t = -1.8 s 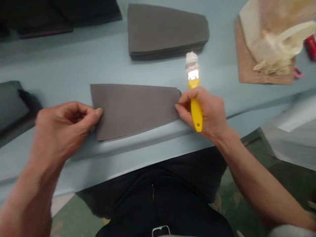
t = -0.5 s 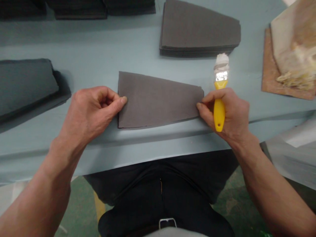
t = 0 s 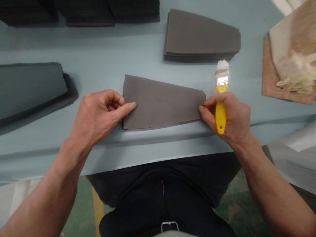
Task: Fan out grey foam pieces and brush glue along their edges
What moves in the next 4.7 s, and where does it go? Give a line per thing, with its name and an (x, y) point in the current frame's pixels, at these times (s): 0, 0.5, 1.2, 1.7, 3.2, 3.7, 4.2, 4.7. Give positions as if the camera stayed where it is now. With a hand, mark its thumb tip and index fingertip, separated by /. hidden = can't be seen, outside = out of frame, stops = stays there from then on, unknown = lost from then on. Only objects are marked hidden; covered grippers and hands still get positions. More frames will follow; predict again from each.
yellow-handled glue brush: (222, 97) (221, 97) (221, 96) (221, 96) (217, 95) (208, 102) (208, 101) (208, 99)
left hand: (132, 105)/(123, 112) (131, 104)/(123, 112) (131, 103)/(123, 111) (131, 102)/(123, 111) (130, 103)/(122, 111) (130, 103)/(122, 111) (126, 101)/(124, 94) (129, 103)/(143, 98)
right hand: (200, 109)/(204, 107) (200, 109)/(204, 108) (198, 109)/(204, 106) (197, 109)/(203, 106) (198, 106)/(195, 105) (193, 106)/(193, 108) stops

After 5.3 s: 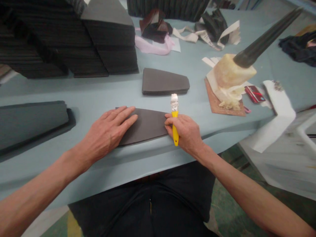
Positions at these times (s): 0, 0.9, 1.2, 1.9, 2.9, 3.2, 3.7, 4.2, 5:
left hand: (124, 125)/(135, 118) (123, 124)/(122, 126) (125, 126)/(129, 122) stops

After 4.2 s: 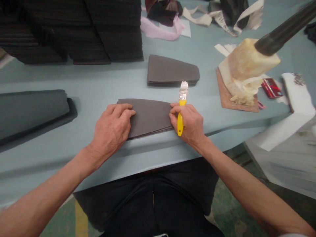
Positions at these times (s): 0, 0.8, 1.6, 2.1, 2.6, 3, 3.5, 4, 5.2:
yellow-handled glue brush: (182, 108) (181, 109) (194, 102) (197, 105) (197, 104) (197, 104) (197, 106) (196, 107) (195, 104)
left hand: (127, 119)/(134, 113) (128, 118)/(133, 114) (128, 117)/(132, 114) (152, 125)/(150, 96) (156, 129)/(164, 99) (155, 131)/(165, 101) (157, 136)/(163, 101) (149, 105)/(136, 74) (117, 116)/(109, 105)
right hand: (172, 113)/(170, 115) (172, 112)/(170, 115) (181, 106)/(179, 106) (186, 107)/(185, 105) (186, 106)/(185, 106) (186, 107)/(185, 107) (186, 107)/(186, 107) (184, 109)/(185, 108) (174, 117)/(182, 107)

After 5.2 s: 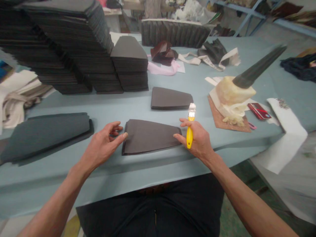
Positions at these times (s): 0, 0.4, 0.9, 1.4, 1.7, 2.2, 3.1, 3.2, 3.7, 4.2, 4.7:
yellow-handled glue brush: (191, 125) (176, 125) (158, 125) (155, 125) (154, 125) (154, 126) (155, 126) (156, 126) (156, 126) (155, 126) (161, 125)
left hand: (127, 134)/(121, 124) (125, 137)/(124, 130) (123, 138)/(126, 132) (122, 139)/(127, 133) (123, 139)/(129, 134) (125, 139)/(127, 134) stops
right hand: (174, 135)/(180, 127) (159, 148)/(165, 129) (147, 153)/(149, 130) (144, 154)/(146, 130) (143, 155)/(145, 131) (142, 154)/(146, 131) (140, 153)/(147, 130) (140, 153)/(146, 130) (140, 154)/(146, 129) (139, 154)/(146, 129) (139, 154)/(150, 126)

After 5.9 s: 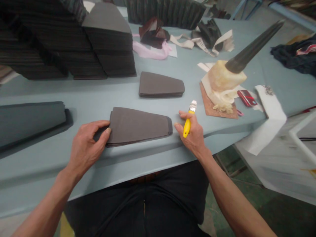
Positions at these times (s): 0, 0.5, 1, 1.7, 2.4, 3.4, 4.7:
yellow-handled glue brush: (190, 118) (190, 120) (188, 111) stops
left hand: (109, 130)/(110, 126) (108, 129)/(109, 125) (106, 128)/(108, 126) (94, 110)/(99, 112) (129, 128)/(122, 108) (131, 127)/(124, 114) (132, 127)/(125, 116)
right hand: (175, 123)/(181, 117) (175, 124)/(181, 118) (177, 112)/(179, 110) stops

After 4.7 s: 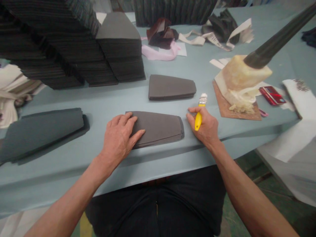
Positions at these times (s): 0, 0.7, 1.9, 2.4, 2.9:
left hand: (142, 130)/(136, 119) (142, 130)/(140, 122) (143, 130)/(144, 124) stops

